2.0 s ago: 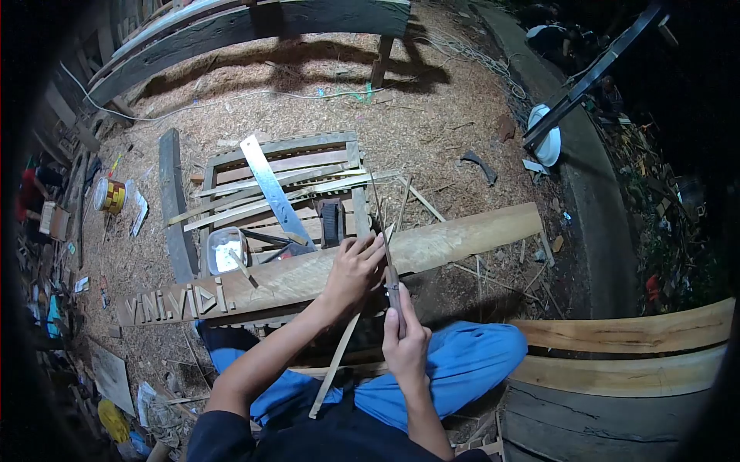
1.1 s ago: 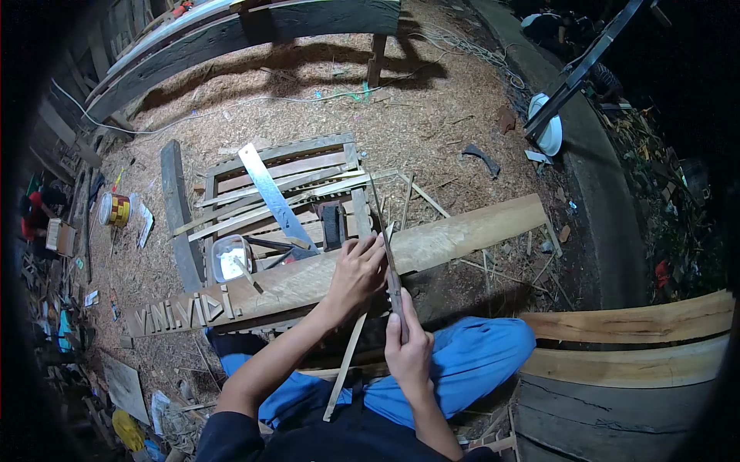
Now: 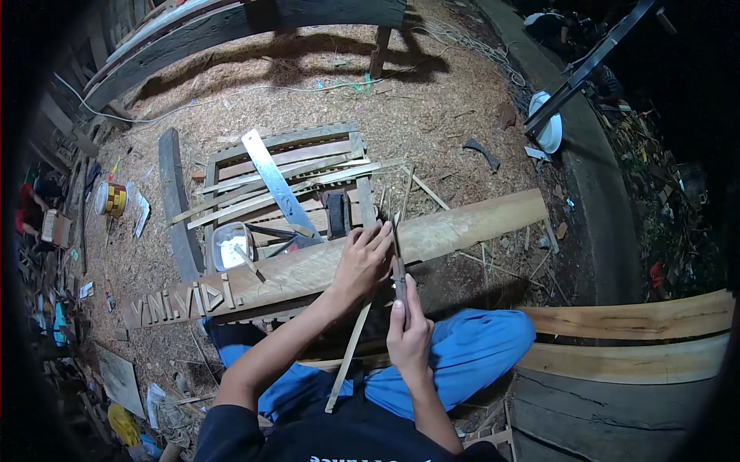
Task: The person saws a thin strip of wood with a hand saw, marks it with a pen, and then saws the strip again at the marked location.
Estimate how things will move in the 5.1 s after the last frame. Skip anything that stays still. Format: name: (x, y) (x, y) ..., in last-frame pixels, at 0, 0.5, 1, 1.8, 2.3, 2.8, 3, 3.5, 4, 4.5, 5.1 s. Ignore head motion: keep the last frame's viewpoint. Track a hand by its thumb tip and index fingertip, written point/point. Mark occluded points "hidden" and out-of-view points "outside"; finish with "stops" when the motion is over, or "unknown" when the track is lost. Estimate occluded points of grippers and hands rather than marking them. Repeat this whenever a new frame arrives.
right hand: (398, 300)/(409, 273) (401, 296)/(411, 269) (397, 312)/(408, 284) (404, 307)/(414, 280) (403, 298)/(413, 272) (404, 296)/(412, 271) (407, 313)/(416, 288) (409, 313)/(417, 286) (403, 293)/(413, 268) (404, 289)/(413, 264) (405, 283)/(413, 257)

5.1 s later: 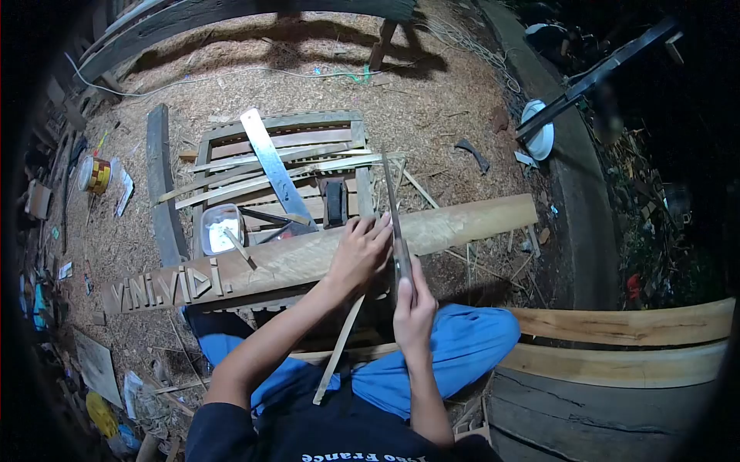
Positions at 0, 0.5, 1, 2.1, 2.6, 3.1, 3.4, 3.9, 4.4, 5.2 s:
hand saw with wooden handle: (397, 233) (398, 250) (401, 257) (402, 255) (424, 238) (424, 241) (424, 245) (410, 248) (401, 249) (401, 241)
left hand: (388, 245)/(389, 223) (384, 245)/(387, 224) (385, 252)/(388, 224) (386, 240)/(385, 223) (385, 239)/(383, 223) (388, 245)/(387, 228) (388, 244)/(388, 224) (387, 236)/(389, 210) (386, 241)/(388, 215) (392, 230)/(389, 214)
right hand: (405, 277)/(413, 252) (407, 297)/(415, 274) (409, 306)/(414, 283) (414, 305)/(419, 281) (430, 302)/(435, 279) (428, 295)/(434, 273) (427, 301)/(433, 279) (415, 305)/(423, 282) (407, 300)/(414, 278) (408, 293)/(415, 270)

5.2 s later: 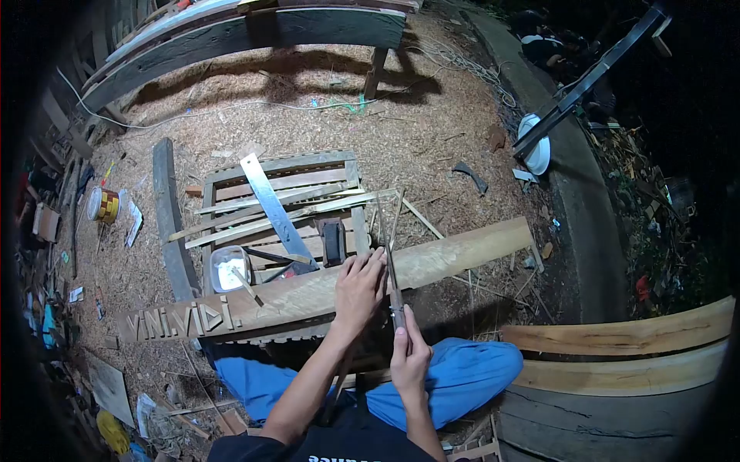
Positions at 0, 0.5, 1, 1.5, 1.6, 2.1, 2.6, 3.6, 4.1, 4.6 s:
hand saw with wooden handle: (393, 278) (392, 274) (393, 286) (396, 294) (390, 273) (392, 281) (394, 292) (394, 284) (412, 288) (399, 292)
left hand: (385, 267)/(383, 251) (385, 267)/(382, 250) (385, 268)/(382, 249) (385, 269)/(383, 253) (384, 270)/(382, 255) (384, 271)/(381, 255) (385, 267)/(382, 250) (385, 269)/(383, 252) (381, 265)/(379, 249) (387, 283)/(384, 269)
right hand: (400, 326)/(407, 304) (404, 316)/(410, 296) (403, 327)/(409, 304) (405, 338)/(410, 316) (401, 315)/(407, 292) (402, 325)/(409, 302) (404, 337)/(409, 315) (404, 329)/(408, 309) (424, 345)/(428, 324) (411, 340)/(414, 321)

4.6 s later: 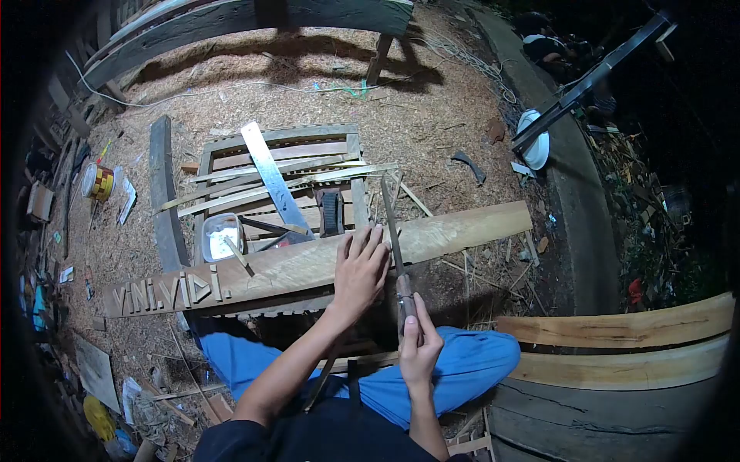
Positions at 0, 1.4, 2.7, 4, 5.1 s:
hand saw with wooden handle: (399, 264) (400, 276) (395, 260) (395, 244) (399, 263)
thin wooden strip: (346, 326) (349, 325) (355, 316) (356, 318) (363, 318)
right hand: (411, 315)/(414, 297) (410, 327)/(414, 304) (405, 307)/(409, 288) (407, 290)/(408, 272) (415, 311)/(415, 291)

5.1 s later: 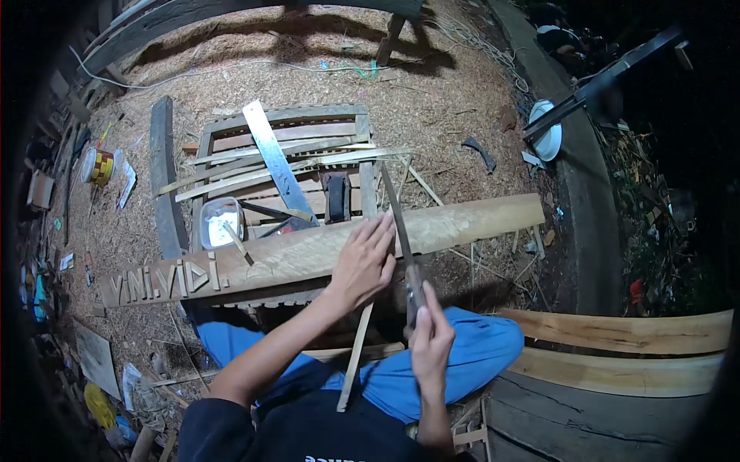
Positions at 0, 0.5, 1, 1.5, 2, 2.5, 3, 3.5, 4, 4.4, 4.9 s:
hand saw with wooden handle: (408, 255) (409, 259) (406, 240) (403, 228) (409, 244) (412, 257) (412, 250) (414, 253) (437, 242) (434, 248) (414, 245)
left hand: (391, 253)/(391, 222) (390, 255)/(390, 225) (390, 255)/(391, 225) (388, 256)/(391, 228) (396, 264)/(397, 238) (397, 261)/(399, 235) (396, 260)/(399, 236) (397, 255)/(396, 229) (395, 251)/(398, 227) (395, 249)/(397, 229) (394, 244)/(397, 223)
right hand: (423, 306)/(424, 285) (423, 308)/(425, 285) (421, 289)/(421, 269) (419, 273)/(419, 256) (420, 296)/(422, 277) (423, 306)/(425, 287) (425, 301)/(426, 280) (431, 303)/(431, 284) (447, 305)/(449, 279) (440, 311)/(443, 287) (426, 298)/(429, 277)

